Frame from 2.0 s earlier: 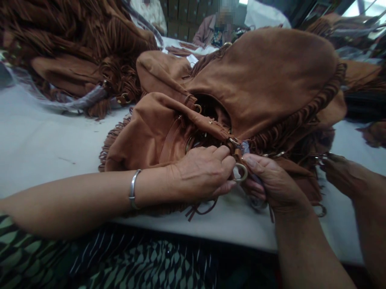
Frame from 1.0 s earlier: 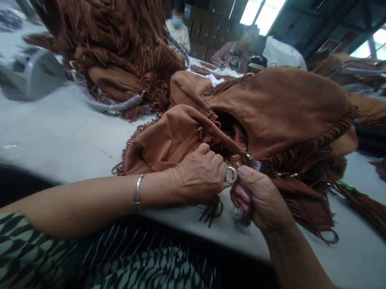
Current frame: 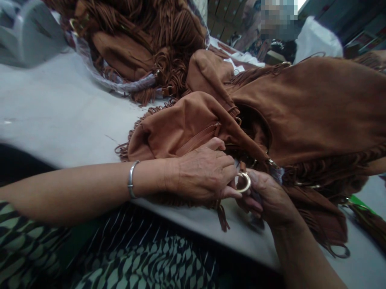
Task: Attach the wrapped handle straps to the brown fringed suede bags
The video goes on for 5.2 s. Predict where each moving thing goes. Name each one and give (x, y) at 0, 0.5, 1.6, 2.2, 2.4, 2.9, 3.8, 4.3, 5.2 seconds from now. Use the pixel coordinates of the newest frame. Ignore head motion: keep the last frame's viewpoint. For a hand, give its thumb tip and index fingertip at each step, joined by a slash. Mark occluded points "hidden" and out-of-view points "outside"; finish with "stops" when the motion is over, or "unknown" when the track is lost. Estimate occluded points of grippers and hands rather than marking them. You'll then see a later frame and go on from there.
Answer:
brown fringed suede bag: (181, 138) (182, 138) (189, 141) (186, 140) stops
plastic-wrapped handle strap: (261, 205) (258, 207) (276, 218) (294, 186) (303, 204) (312, 203) (304, 238) (322, 246) (335, 232)
left hand: (246, 196)/(227, 181) (242, 202)/(229, 188) (242, 209)/(224, 192) (245, 214)/(225, 193) (243, 219)/(224, 196) (242, 216)/(225, 197) (239, 214)/(225, 197) (234, 153)/(232, 165) (246, 211)/(228, 186)
right hand: (247, 171)/(242, 191) (239, 175)/(238, 193) (251, 181)/(245, 184) (246, 186)/(238, 183) (243, 189)/(233, 186) (247, 193)/(243, 202) (262, 184)/(252, 200) (267, 177)/(265, 204) (248, 172)/(253, 190)

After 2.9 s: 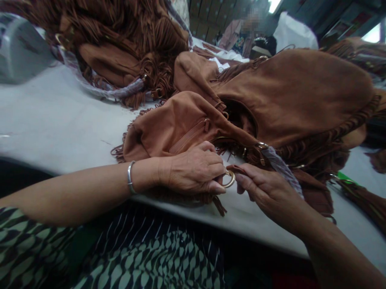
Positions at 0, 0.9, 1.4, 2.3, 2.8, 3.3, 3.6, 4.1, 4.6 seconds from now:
brown fringed suede bag: (174, 136) (173, 137) (172, 134) (174, 136) (170, 138) (176, 150) (170, 135) (175, 137) (175, 137)
plastic-wrapped handle strap: (287, 175) (283, 206) (293, 206) (301, 193) (275, 198) (275, 197) (275, 201) (270, 202) (277, 203)
left hand: (229, 194)/(216, 183) (228, 193)/(217, 183) (216, 139)/(218, 151) (231, 187)/(217, 171) (223, 184)/(217, 169) (199, 106)/(205, 118) (238, 182)/(227, 158) (232, 183)/(218, 170) (232, 190)/(219, 174)
right hand: (234, 176)/(232, 184) (246, 165)/(240, 182) (247, 157)/(249, 182) (231, 155)/(239, 172) (223, 160)/(231, 166) (230, 155)/(238, 164) (234, 156)/(240, 166) (229, 162)/(238, 177) (232, 163)/(240, 179)

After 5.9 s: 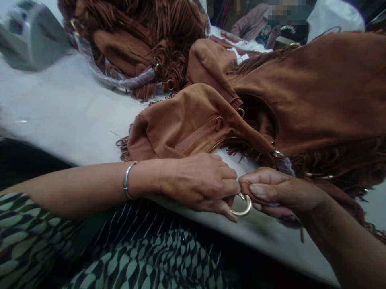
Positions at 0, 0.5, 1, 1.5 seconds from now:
plastic-wrapped handle strap: (289, 217) (283, 170) (284, 175) (281, 193)
left hand: (239, 223)/(225, 197) (241, 217)/(229, 190) (238, 231)/(222, 201) (236, 213)/(225, 190)
right hand: (247, 189)/(256, 206) (251, 196)/(257, 216) (253, 217)/(261, 233) (237, 217)/(241, 238)

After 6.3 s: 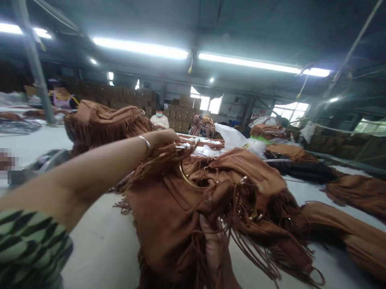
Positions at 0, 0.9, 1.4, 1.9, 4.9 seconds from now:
brown fringed suede bag: (172, 221) (173, 193) (174, 192) (173, 191) (179, 211)
plastic-wrapped handle strap: hidden hidden (193, 153) (192, 152) (240, 219)
left hand: (188, 145)/(186, 142) (185, 171)/(184, 165) (185, 172)/(184, 165) (185, 172)/(184, 166) (277, 254)/(265, 229)
right hand: (191, 223)/(188, 203) (193, 153)/(194, 151) (192, 157)/(193, 155) (192, 157)/(193, 155) (223, 190)/(221, 196)

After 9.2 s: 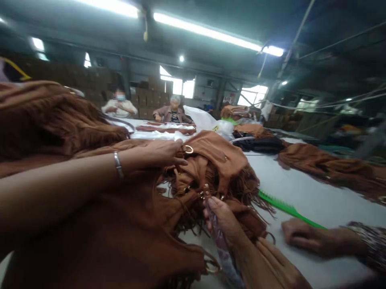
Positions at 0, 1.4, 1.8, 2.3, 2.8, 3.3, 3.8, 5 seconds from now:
brown fringed suede bag: hidden (119, 230) (121, 239) (119, 243) (120, 246) stops
plastic-wrapped handle strap: (222, 245) (185, 213) (187, 220) (201, 225) (193, 223) (195, 223) (191, 225) (193, 221)
right hand: (206, 197)/(204, 203) (179, 178)/(185, 186) (185, 177)/(186, 185) (190, 184)/(193, 192) (186, 182)/(188, 190) (183, 184)/(186, 191) (184, 182)/(186, 190) (187, 182)/(188, 186)

